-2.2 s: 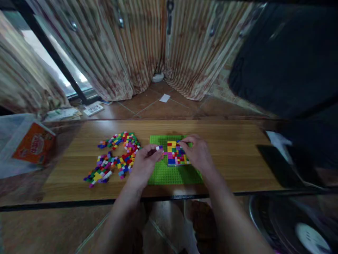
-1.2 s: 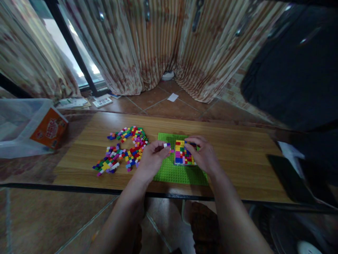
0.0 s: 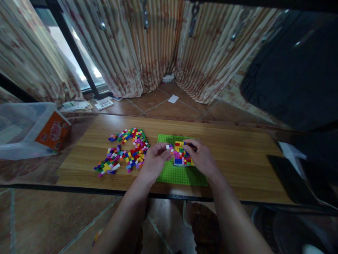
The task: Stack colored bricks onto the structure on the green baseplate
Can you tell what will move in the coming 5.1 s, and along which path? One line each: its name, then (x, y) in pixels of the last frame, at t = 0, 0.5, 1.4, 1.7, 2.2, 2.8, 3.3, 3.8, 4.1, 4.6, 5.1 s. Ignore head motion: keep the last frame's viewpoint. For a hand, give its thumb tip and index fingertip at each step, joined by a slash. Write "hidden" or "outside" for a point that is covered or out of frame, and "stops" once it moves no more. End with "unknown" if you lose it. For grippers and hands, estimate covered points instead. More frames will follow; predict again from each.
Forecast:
small white brick: (167, 147) (167, 147) (166, 146) (168, 149) (172, 155) (172, 155) (172, 155) (170, 149) (172, 151) (170, 150) (173, 153)
small purple brick: (171, 146) (170, 145) (169, 146) (171, 149) (175, 155) hidden hidden (173, 149) (175, 150) (185, 147) hidden
small pink brick: (173, 153) (173, 151) (192, 145) hidden hidden hidden hidden hidden hidden hidden hidden
left hand: (176, 150)/(173, 149) (176, 152)/(172, 147) (172, 151)/(171, 147) (173, 155)/(174, 149) (173, 160)/(179, 148) (172, 161)/(180, 149) (173, 160)/(181, 150) (175, 155)/(177, 150) (175, 154)/(177, 154) (172, 154)/(174, 156) (174, 157)/(177, 146)
right hand: (184, 145)/(182, 143) (177, 151)/(173, 151) (194, 144)/(191, 146) (182, 147)/(180, 149) (177, 146)/(176, 148) (178, 148)/(174, 148) (179, 149)/(174, 147) (177, 150)/(174, 149) (177, 151)/(174, 151) (186, 146)/(183, 148) (181, 146)/(179, 149)

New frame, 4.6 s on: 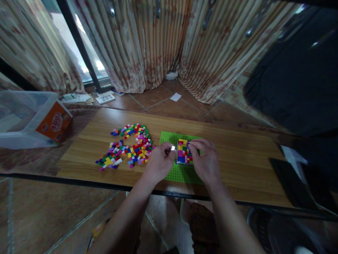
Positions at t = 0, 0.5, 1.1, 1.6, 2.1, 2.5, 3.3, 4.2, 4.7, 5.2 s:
left hand: (176, 151)/(177, 153) (177, 154)/(181, 144) (177, 155)/(181, 144) (177, 155)/(181, 143) (176, 156)/(184, 145) (176, 155)/(180, 145) (175, 151)/(177, 144) (179, 150)/(180, 148) (173, 148)/(173, 144) (173, 149)/(175, 145)
right hand: (190, 144)/(186, 146) (184, 144)/(182, 146) (185, 146)/(182, 147) (184, 138)/(187, 136) (179, 140)/(182, 141) (179, 140)/(181, 141) (196, 136)/(191, 137) (180, 146)/(176, 149) (194, 142)/(190, 142) (186, 144)/(181, 145)

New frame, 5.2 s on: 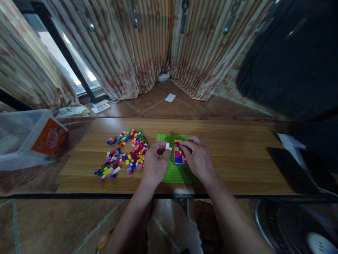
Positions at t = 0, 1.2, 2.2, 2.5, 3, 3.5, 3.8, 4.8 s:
right hand: (182, 145)/(177, 146) (183, 142)/(182, 139) (181, 142)/(178, 142) (175, 149)/(172, 148) (179, 147)/(176, 148) (185, 144)/(181, 146) (185, 144)/(180, 147) (186, 142)/(185, 141)

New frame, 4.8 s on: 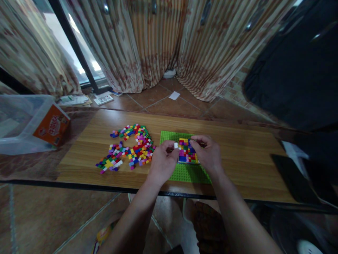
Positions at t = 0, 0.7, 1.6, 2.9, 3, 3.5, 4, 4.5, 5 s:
small white brick: (176, 145) (183, 146) (192, 144) (188, 146) (186, 146) (186, 147) (194, 146) (200, 144) (197, 144)
right hand: (191, 141)/(190, 140) (188, 141)/(187, 140) (196, 144)/(191, 145) (190, 145)/(190, 150) (190, 145)/(189, 151) (190, 145)/(189, 151) (197, 142)/(193, 146) (187, 146)/(183, 148) (190, 144)/(187, 145)

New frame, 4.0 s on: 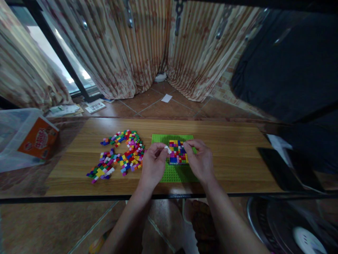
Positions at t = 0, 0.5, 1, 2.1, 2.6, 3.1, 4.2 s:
green baseplate with brick structure: (174, 158) (174, 158) (174, 158) (174, 158) (174, 158) (178, 161) (184, 168)
small white brick: (168, 150) (175, 147) (176, 147) (177, 147) (204, 147) (204, 147) hidden
left hand: (169, 150)/(168, 149) (172, 149)/(172, 146) (171, 153)/(172, 149) (172, 155)/(174, 148) (173, 154)/(172, 146) (176, 150)/(181, 144) (128, 164)/(133, 158)
right hand: (186, 144)/(183, 147) (177, 148)/(174, 150) (180, 145)/(177, 146) (174, 141)/(178, 141) (191, 136)/(183, 143) (194, 143)/(189, 153) (183, 174)/(192, 150)

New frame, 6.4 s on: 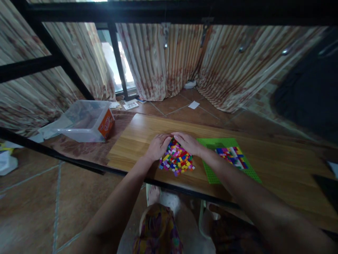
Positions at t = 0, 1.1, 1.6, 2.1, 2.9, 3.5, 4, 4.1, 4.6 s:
green baseplate with brick structure: (229, 159) (229, 159) (229, 159) (224, 159) (222, 160) (221, 165) stops
pile of loose colored bricks: (177, 157) (171, 153) (172, 153) (176, 154) stops
left hand: (170, 137)/(173, 138) (152, 148)/(154, 146) (153, 148)/(155, 146) stops
right hand: (174, 136)/(169, 137) (186, 158)/(183, 157) (187, 156)/(183, 157) (246, 147)/(240, 144) (230, 147)/(223, 146) (223, 148)/(216, 148) (220, 149)/(213, 139) stops

